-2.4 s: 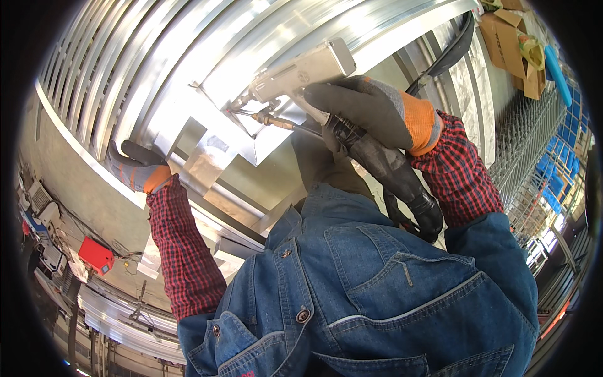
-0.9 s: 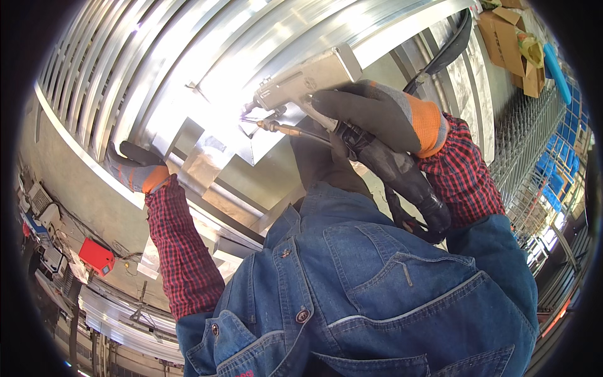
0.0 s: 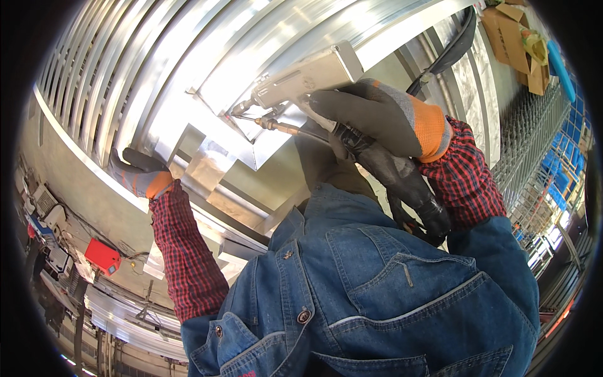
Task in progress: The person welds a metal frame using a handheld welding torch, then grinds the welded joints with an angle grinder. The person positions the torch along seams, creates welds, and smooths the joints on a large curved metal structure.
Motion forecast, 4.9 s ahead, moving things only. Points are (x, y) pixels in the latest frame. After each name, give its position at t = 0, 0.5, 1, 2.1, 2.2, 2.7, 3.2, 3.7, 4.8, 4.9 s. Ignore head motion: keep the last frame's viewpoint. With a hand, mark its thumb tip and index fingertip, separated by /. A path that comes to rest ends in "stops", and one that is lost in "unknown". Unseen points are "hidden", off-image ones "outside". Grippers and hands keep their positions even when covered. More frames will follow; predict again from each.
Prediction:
silver handheld welding torch: (310, 81) (298, 80) (297, 81) (309, 89) (314, 90) (304, 57) (271, 50) (263, 49) stops
black sleeved torch cable: (455, 51) (453, 50) (452, 50) (452, 52) (451, 52) (450, 42) (447, 37) (445, 35) stops
right hand: (319, 103)/(304, 112) (318, 113)/(293, 112) (307, 106)/(293, 114) (328, 123)/(311, 123) (332, 118)/(316, 124) (328, 103)/(299, 95) (289, 81)/(267, 78) (278, 73)/(260, 75) (268, 66)/(257, 78) (270, 67)/(261, 77)

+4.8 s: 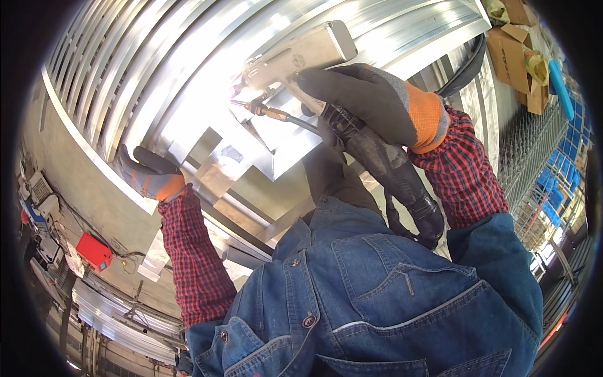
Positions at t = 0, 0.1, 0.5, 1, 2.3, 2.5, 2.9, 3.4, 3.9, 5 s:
silver handheld welding torch: (299, 62) (300, 63) (307, 66) (316, 71) (361, 83) (389, 98) (468, 157) (529, 368) hidden (506, 309)
black sleeved torch cable: (466, 74) (467, 74) (468, 74) (469, 75) hidden hidden (408, 248) (425, 342) (438, 312) (423, 269)
left hand: (136, 148)/(124, 145) (136, 148)/(123, 145) (137, 149)/(123, 145) (136, 148)/(124, 145) (135, 149)/(123, 146) (135, 148)/(122, 146) (214, 251)/(189, 264) (254, 236)/(239, 239) (253, 230)/(233, 236) (245, 230)/(225, 235)
right hand: (310, 81)/(290, 90) (312, 83)/(293, 90) (317, 85)/(303, 102) (326, 93)/(313, 111) (381, 113)/(350, 117) (409, 124)/(376, 138) (470, 214)/(450, 172) (519, 365)/(520, 353) unknown

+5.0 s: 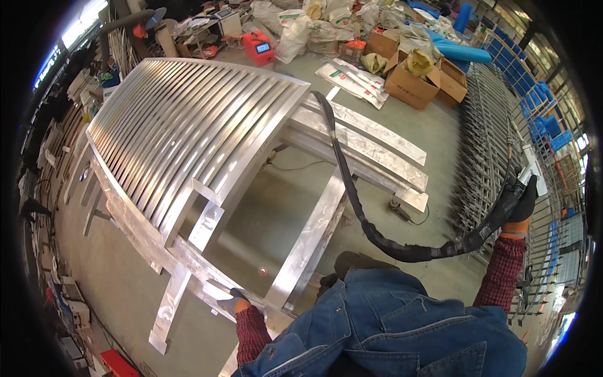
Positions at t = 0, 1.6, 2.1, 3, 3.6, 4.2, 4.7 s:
silver handheld welding torch: (526, 179) (523, 197) (537, 171) (461, 94) (411, 61) (347, 27) (306, 4)
black sleeved torch cable: (396, 251) (464, 185) (467, 161) (433, 129) (373, 72) (315, 35) (276, 31)
left hand: (233, 288)/(221, 299) (415, 108)/(415, 108) (422, 117)/(422, 119) (389, 129)/(392, 128) (334, 61)/(334, 63) (274, 10)/(273, 10) (230, 43)/(232, 41)
right hand: (532, 177)/(519, 170) (523, 201)/(519, 196) (536, 174)/(531, 171) (461, 92)/(461, 96) (412, 58)/(410, 63) (346, 26)/(344, 28) (305, 5)/(303, 7)

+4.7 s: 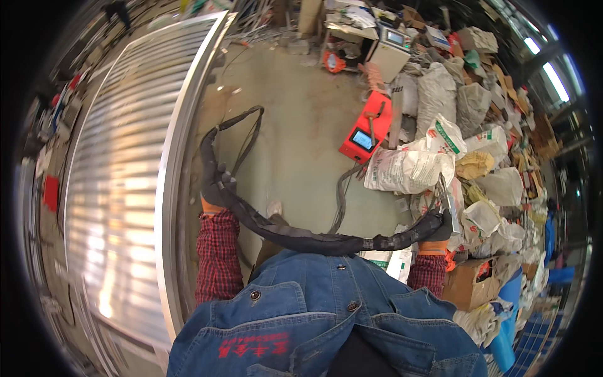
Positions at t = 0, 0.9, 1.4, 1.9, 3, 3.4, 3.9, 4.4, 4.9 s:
silver handheld welding torch: (450, 212) (433, 48) (393, 28) (376, 23) (366, 41) (367, 39) (387, 38) (437, 58) (433, 80)
black sleeved torch cable: (287, 238) (317, 51) (324, 42) (336, 40) (336, 35) (337, 32) (359, 26) (368, 40) (358, 60)
left hand: (209, 165)/(216, 162) (265, 49)/(270, 48) (284, 83)/(281, 85) (297, 61)/(294, 66) (316, 49)/(308, 54) (317, 45)/(308, 50) (308, 46)/(300, 50) (316, 46)/(310, 49) (327, 48)/(318, 50)
right hand: (447, 209)/(439, 208) (422, 48)/(421, 48) (380, 26)/(381, 29) (371, 23)/(375, 26) (364, 40)/(368, 44) (364, 37)/(368, 43) (383, 35)/(385, 40) (432, 56)/(431, 58) (430, 77)/(428, 79)

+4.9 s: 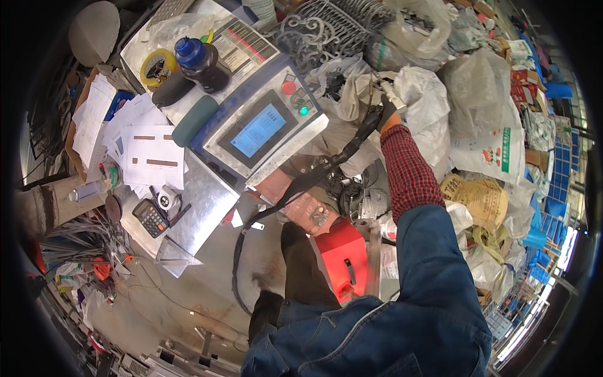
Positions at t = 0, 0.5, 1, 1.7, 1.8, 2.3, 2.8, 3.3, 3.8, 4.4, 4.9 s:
silver handheld welding torch: (391, 96) (358, 91) hidden hidden hidden hidden hidden hidden hidden hidden hidden
black sleeved torch cable: (250, 221) (229, 240) (322, 356) stops
left hand: (247, 333)/(241, 332) (272, 357)/(266, 356) (297, 360)/(291, 358) (255, 339)/(254, 337) (254, 340)/(253, 338) (269, 347)/(270, 344) (280, 335)/(284, 333) (283, 352)/(289, 351) (314, 349)/(319, 348) outside outside
right hand: (383, 94)/(377, 95) (344, 110)/(339, 111) outside outside outside outside outside outside outside outside outside

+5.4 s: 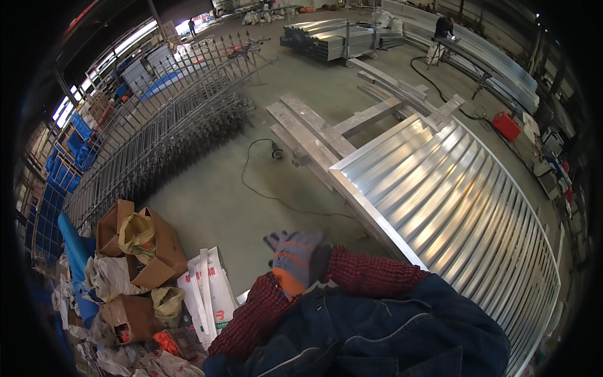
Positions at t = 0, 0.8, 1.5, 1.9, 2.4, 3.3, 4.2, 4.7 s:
corded angle grinder: (276, 151) (276, 151) (276, 151) (276, 151) (279, 161) (232, 98) (295, 64) (314, 42)
left hand: (317, 255)/(319, 230) (237, 122)/(238, 120) (211, 90)/(217, 88) (214, 162)/(214, 163) (211, 156)/(209, 157) (231, 113)/(237, 111) (288, 69)/(295, 69) (302, 54)/(308, 61)
right hand: (276, 261)/(276, 242) (220, 170)/(221, 166) (252, 154)/(257, 158) (267, 160)/(275, 168) (279, 171)/(285, 176) (232, 86)/(236, 92) (299, 74)/(301, 75) (309, 50)/(317, 55)

